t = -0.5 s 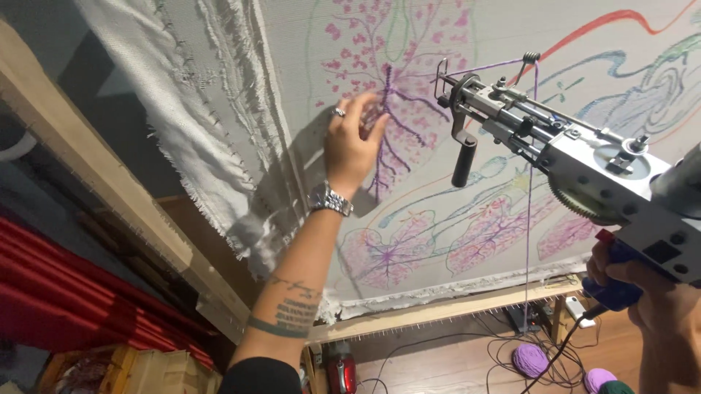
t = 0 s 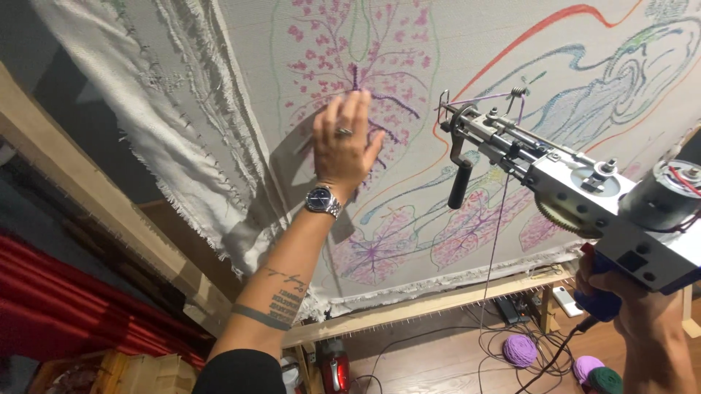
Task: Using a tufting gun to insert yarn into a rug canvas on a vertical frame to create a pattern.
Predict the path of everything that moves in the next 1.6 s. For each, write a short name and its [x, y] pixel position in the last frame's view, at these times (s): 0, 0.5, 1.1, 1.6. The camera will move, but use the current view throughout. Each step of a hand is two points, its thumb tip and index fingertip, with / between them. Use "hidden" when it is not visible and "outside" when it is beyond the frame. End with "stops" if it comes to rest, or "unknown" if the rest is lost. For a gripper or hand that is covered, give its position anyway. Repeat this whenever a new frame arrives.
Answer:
silver and blue tufting gun: [586, 202] [589, 231] [565, 249] [566, 248]
purple yarn strand: [501, 213] [489, 238] [454, 276] [458, 280]
left hand: [383, 128]/[366, 93] [409, 180]/[389, 143] [462, 251]/[470, 246] [466, 256]/[471, 257]
right hand: [598, 287]/[602, 241] [601, 304]/[596, 265] [594, 312]/[577, 290] [595, 311]/[578, 290]

